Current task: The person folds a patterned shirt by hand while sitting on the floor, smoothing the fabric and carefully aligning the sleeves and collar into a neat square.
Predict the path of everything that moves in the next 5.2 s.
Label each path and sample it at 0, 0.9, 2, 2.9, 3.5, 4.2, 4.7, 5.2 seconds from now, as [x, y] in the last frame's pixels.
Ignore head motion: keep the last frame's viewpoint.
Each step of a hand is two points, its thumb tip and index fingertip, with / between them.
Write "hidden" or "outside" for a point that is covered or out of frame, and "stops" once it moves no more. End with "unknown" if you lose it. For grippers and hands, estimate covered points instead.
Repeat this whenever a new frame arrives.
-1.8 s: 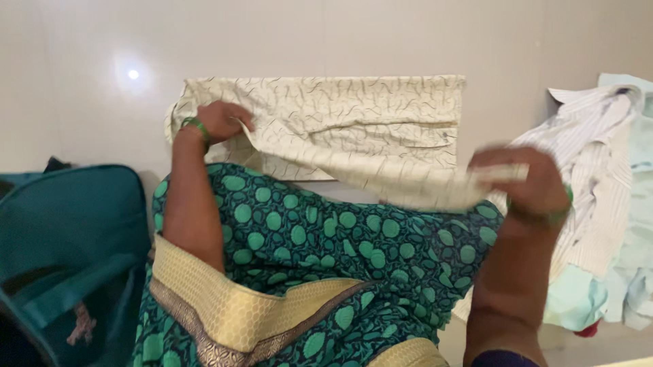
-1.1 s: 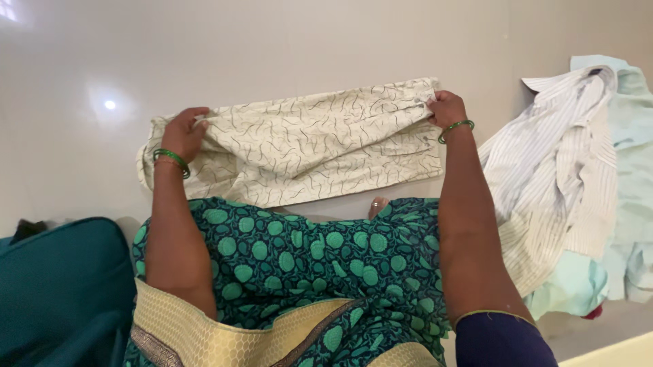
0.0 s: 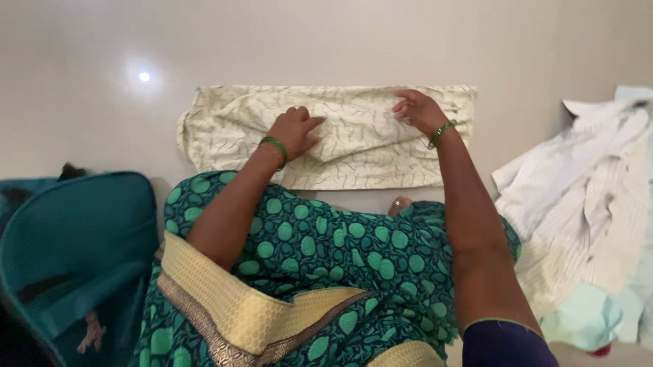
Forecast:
left hand: [312, 140]/[317, 120] [236, 121]/[230, 109] [241, 115]/[242, 105] [230, 95]/[232, 81] [313, 150]/[311, 102] [318, 143]/[305, 98] [316, 145]/[305, 97] [312, 151]/[303, 96]
right hand: [407, 109]/[401, 97] [415, 112]/[406, 99] [416, 116]/[402, 102] [432, 104]/[427, 91] [423, 112]/[418, 95] [456, 109]/[465, 110] [465, 104]/[472, 102] [474, 102]/[480, 97]

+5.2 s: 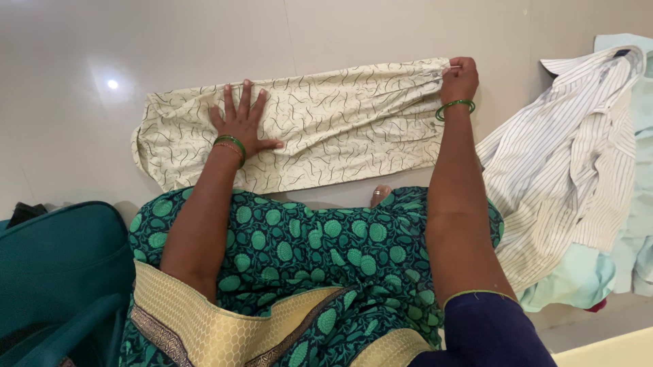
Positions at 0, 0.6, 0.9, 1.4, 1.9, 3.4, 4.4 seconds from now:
left hand: [283, 149]/[264, 92] [310, 142]/[307, 105] [284, 133]/[276, 100] [268, 141]/[243, 88] [267, 146]/[233, 85] [264, 129]/[223, 84] [232, 112]/[204, 88]
right hand: [445, 71]/[450, 65] [395, 90]/[383, 80] [391, 96]/[379, 85] [375, 108]/[378, 74] [376, 111]/[380, 73] [295, 130]/[308, 92] [345, 99]/[363, 74]

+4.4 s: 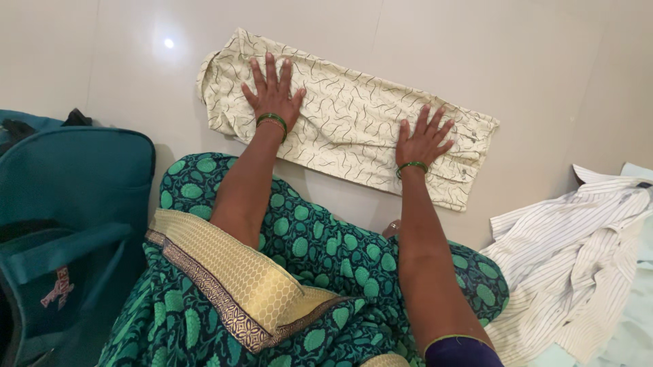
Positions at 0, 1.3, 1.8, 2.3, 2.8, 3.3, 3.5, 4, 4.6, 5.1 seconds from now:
left hand: [303, 90]/[287, 60] [320, 84]/[309, 49] [299, 94]/[297, 65] [297, 93]/[297, 62] [297, 93]/[298, 62] [300, 93]/[299, 61] [298, 92]/[299, 61] [297, 91]/[298, 61] [301, 92]/[301, 61] [315, 94]/[312, 62]
right hand: [404, 121]/[428, 106] [405, 120]/[429, 105] [407, 120]/[431, 104] [408, 118]/[433, 103] [410, 119]/[435, 104] [322, 119]/[342, 89] [322, 123]/[341, 91] [367, 127]/[392, 105] [478, 156]/[478, 143] [466, 148]/[464, 143]

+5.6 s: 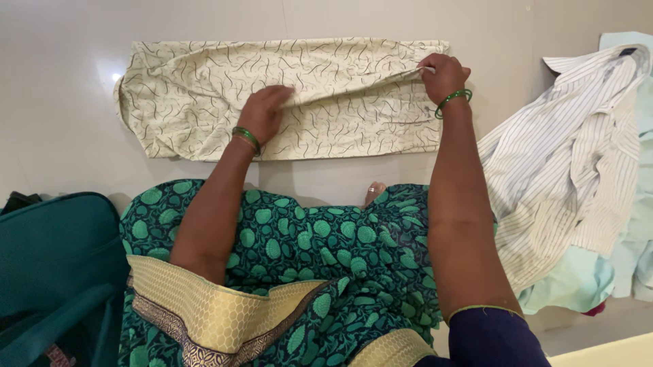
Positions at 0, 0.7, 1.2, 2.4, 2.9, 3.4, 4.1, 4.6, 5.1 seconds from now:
cream shirt with black squiggle pattern: [285, 100] [285, 97] [282, 95] [281, 94] [283, 92] [280, 87] [282, 90] stops
left hand: [279, 109]/[295, 92] [277, 109]/[275, 105] [272, 100]/[280, 99] [254, 70]/[249, 26] [236, 41]/[243, 34] [254, 24]/[262, 4] [260, 100]/[272, 97] [256, 105]/[263, 95] [253, 94]/[260, 85]
right hand: [422, 71]/[420, 70] [424, 69]/[420, 68] [436, 62]/[438, 48] [422, 79]/[412, 71] [449, 37]/[448, 31] [448, 33]/[451, 33] [428, 69]/[425, 57] [417, 90]/[415, 85] [426, 84]/[422, 82]

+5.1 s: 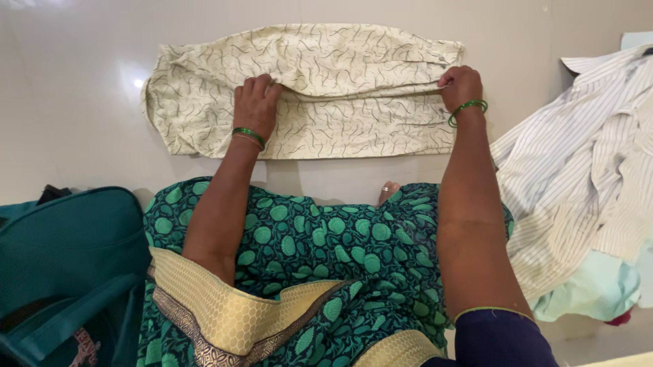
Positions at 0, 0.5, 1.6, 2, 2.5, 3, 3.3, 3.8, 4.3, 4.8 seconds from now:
left hand: [271, 97]/[278, 88] [268, 99]/[272, 98] [257, 108]/[265, 106] [244, 108]/[259, 109] [271, 102]/[271, 92] [225, 82]/[222, 74] [218, 80]/[207, 68] [235, 82]/[210, 58] [244, 87]/[212, 70] [236, 88]/[209, 63]
right hand: [446, 87]/[441, 86] [449, 83]/[446, 82] [446, 100]/[442, 101] [446, 95]/[454, 104] [466, 60]/[464, 52] [449, 75]/[462, 65] [459, 59]/[471, 57] [482, 45]/[487, 45] [463, 69]/[489, 43] [475, 76]/[493, 57]

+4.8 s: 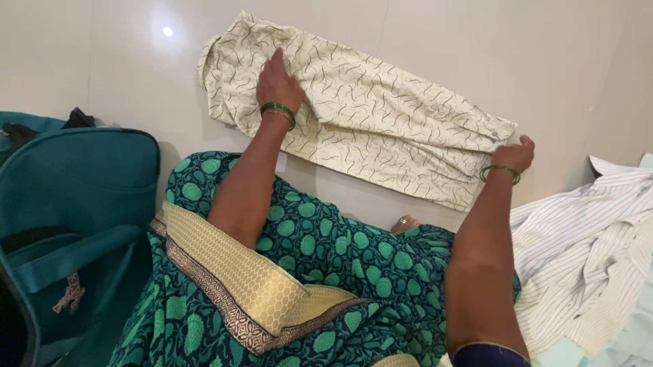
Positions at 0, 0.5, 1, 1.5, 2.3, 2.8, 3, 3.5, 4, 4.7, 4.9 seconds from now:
cream shirt with black squiggle pattern: [350, 114] [346, 109] [343, 111] [338, 110] [332, 113] [338, 113] [339, 113] [348, 115] [347, 118] [342, 114] [341, 116]
left hand: [292, 79]/[277, 48] [282, 65]/[261, 34] [268, 36]/[260, 15] [260, 26]/[259, 26] [265, 26]/[258, 17] [330, 134]/[331, 113] [328, 134]/[336, 120] [326, 118]/[327, 116] [322, 123]/[323, 127] [289, 51]/[296, 26] [290, 50]/[293, 39]
right hand: [504, 144]/[524, 133] [434, 118]/[466, 94] [333, 129]/[330, 105] [314, 128]/[308, 123] [306, 132]/[303, 124] [444, 148]/[441, 136] [471, 160]/[468, 147] [497, 143]/[495, 147] [493, 154]/[489, 154] [480, 140]/[486, 132] [489, 142]/[496, 138]

